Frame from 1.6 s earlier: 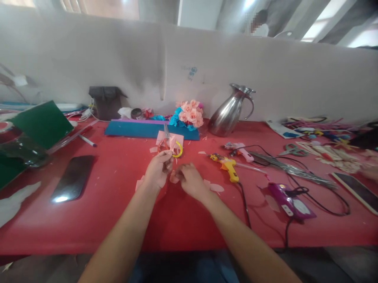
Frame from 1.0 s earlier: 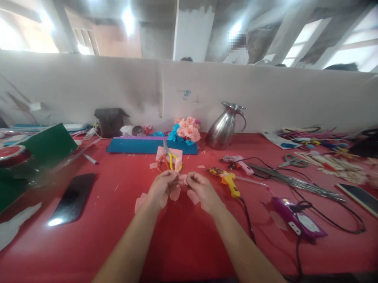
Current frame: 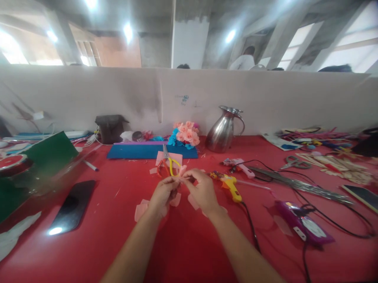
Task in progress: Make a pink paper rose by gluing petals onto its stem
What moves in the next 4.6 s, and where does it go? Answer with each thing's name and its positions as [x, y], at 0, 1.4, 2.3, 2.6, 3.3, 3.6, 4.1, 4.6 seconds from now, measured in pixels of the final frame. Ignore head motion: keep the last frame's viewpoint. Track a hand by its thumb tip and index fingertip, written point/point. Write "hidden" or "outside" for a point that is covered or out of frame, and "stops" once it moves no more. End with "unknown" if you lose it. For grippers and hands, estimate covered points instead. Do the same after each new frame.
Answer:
pink paper petal: [180, 178] [187, 181] [189, 181] [189, 180] hidden hidden hidden hidden
left hand: [181, 183]/[180, 183] [183, 182]/[184, 181] [181, 183]/[184, 180] [182, 183]/[186, 180] [180, 181]/[181, 178] [179, 182]/[184, 180] [184, 181]/[184, 175] [181, 180]/[178, 177]

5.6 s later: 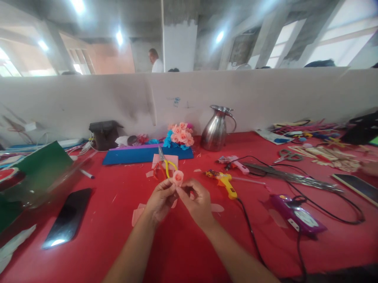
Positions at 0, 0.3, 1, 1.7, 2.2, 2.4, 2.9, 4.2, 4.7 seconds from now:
pink paper rose on a stem: [178, 178] [182, 180] [184, 184] [176, 175] [176, 175] [173, 172] [175, 175] stops
yellow hot glue gun: [225, 181] [225, 181] [225, 181] [224, 183] [225, 182] [222, 178] [216, 186] [197, 191] [206, 184]
right hand: [180, 188]/[180, 190] [195, 178]/[189, 178] [192, 176]/[188, 179] [229, 184]/[232, 182] [224, 187]/[229, 190] [224, 184]/[228, 188] [210, 195]/[213, 195] [196, 198]/[198, 200] [205, 189]/[210, 198]

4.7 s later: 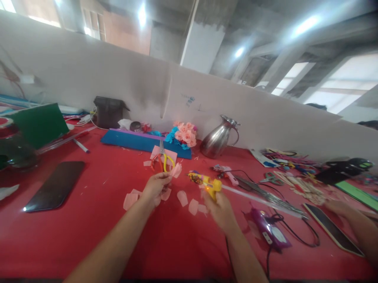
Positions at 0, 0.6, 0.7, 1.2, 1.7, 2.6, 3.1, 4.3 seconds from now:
pink paper rose on a stem: [176, 171] [179, 169] [180, 169] [182, 170] [182, 171] [183, 172] stops
yellow hot glue gun: [209, 185] [218, 184] [223, 187] stops
left hand: [175, 177]/[171, 176] [176, 177]/[173, 175] [177, 177]/[173, 175] [178, 179]/[175, 176] [180, 180]/[176, 176] stops
right hand: [203, 189]/[204, 198] [214, 184]/[214, 183] [201, 182]/[199, 181] [182, 176]/[183, 175] [184, 176]/[184, 174] [184, 178]/[186, 177] [184, 178]/[186, 177] [195, 180]/[191, 176]

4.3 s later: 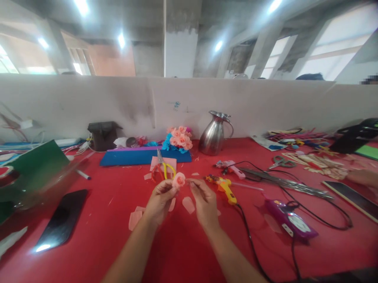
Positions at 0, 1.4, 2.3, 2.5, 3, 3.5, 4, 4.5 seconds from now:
yellow hot glue gun: [224, 186] [223, 186] [218, 190] [211, 193] [199, 193] [198, 192] [197, 194] [197, 195]
right hand: [192, 184]/[187, 182] [230, 191]/[230, 192] [222, 191]/[218, 190] [208, 198]/[209, 192] [194, 199]/[198, 190] stops

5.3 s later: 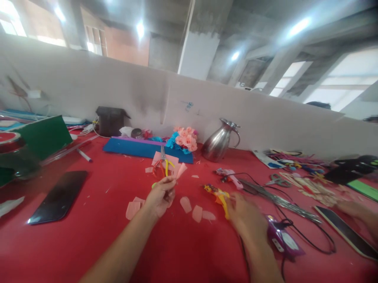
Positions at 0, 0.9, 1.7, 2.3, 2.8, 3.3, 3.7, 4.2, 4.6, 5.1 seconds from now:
pink paper rose on a stem: [181, 170] [182, 172] [179, 175] [178, 176] [179, 175] [179, 178] [177, 176] [177, 176] [176, 177] [172, 180]
left hand: [177, 181]/[173, 178] [178, 181]/[175, 179] [179, 180]/[179, 181] [180, 184]/[176, 178] [181, 183]/[178, 174] [182, 186]/[184, 184] [182, 184]/[184, 186] [179, 178]/[184, 179] [175, 177]/[176, 168] [172, 174]/[174, 168]
right hand: [222, 194]/[224, 195] [182, 182]/[179, 183] [178, 186]/[176, 188] [178, 186]/[176, 188] [180, 187]/[177, 188] [179, 188]/[177, 185] [180, 189]/[177, 182] [179, 187]/[175, 184] [180, 187]/[177, 183] [180, 188]/[175, 187]

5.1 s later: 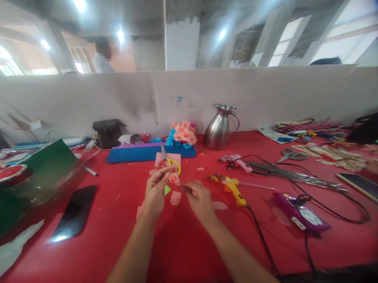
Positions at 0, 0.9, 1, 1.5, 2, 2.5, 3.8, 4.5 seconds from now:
pink paper rose on a stem: [174, 179] [174, 177] [174, 177] [175, 176] [177, 174] [181, 177] [196, 193] [190, 184]
left hand: [170, 174]/[172, 167] [173, 176]/[172, 167] [173, 176]/[172, 167] [172, 177]/[172, 168] [182, 181]/[184, 178] [183, 181]/[187, 181] [195, 197]/[195, 202] [188, 187]/[191, 193]
right hand: [183, 186]/[178, 186] [184, 184]/[179, 184] [184, 185]/[179, 184] [183, 185]/[179, 184] [184, 185]/[180, 183] [184, 185]/[180, 185] [202, 192]/[192, 195] [210, 168]/[205, 169]

